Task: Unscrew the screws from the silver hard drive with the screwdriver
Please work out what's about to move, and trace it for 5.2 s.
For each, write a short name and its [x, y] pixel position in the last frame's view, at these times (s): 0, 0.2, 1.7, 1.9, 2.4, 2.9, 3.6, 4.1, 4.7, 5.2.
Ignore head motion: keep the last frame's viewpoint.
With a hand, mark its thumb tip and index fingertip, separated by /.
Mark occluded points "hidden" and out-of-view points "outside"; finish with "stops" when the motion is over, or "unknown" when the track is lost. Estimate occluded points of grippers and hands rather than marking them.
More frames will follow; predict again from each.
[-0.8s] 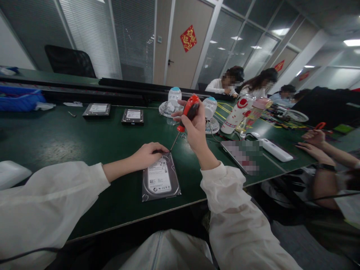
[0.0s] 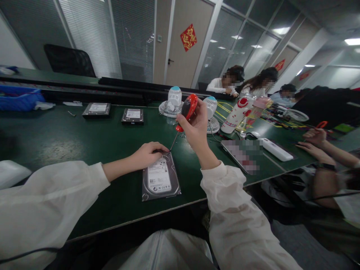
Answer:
right hand: [178, 116]/[190, 99] [177, 116]/[188, 105] [174, 117]/[184, 109] [177, 116]/[183, 107] [173, 117]/[183, 108] [176, 119]/[182, 104] [169, 121]/[180, 110] [177, 119]/[182, 107] [180, 113]/[189, 107] [184, 110]/[189, 107]

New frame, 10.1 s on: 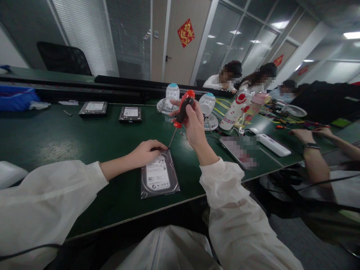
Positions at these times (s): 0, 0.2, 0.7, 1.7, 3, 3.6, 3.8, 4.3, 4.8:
right hand: [188, 104]/[184, 101] [183, 105]/[189, 103] [184, 104]/[188, 104] [185, 105]/[185, 103] [183, 106]/[187, 102] [184, 106]/[187, 101] [188, 105]/[184, 99] [183, 106]/[184, 101] [181, 105]/[188, 105]

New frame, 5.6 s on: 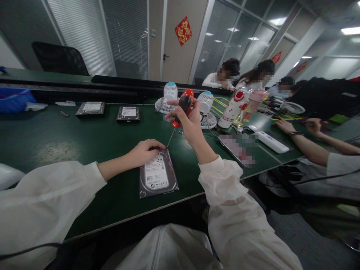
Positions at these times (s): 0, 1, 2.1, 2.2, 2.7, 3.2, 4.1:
right hand: [176, 105]/[184, 102] [185, 103]/[179, 99] [186, 103]/[181, 100] [185, 103]/[180, 100] [188, 101]/[183, 99] [187, 101]/[182, 100] [182, 102]/[183, 102]

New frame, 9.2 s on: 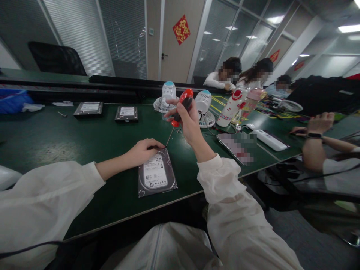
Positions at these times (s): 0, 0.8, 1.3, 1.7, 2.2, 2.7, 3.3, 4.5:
red and black screwdriver: [179, 113] [180, 113] [180, 114] [181, 115] [186, 114] [176, 125] [171, 149] [173, 147]
right hand: [179, 102]/[179, 101] [182, 101]/[180, 100] [177, 104]/[182, 101] [176, 102]/[182, 103] [185, 98]/[189, 101] [170, 129]/[172, 123] [180, 153]/[168, 152] [169, 139]/[170, 133]

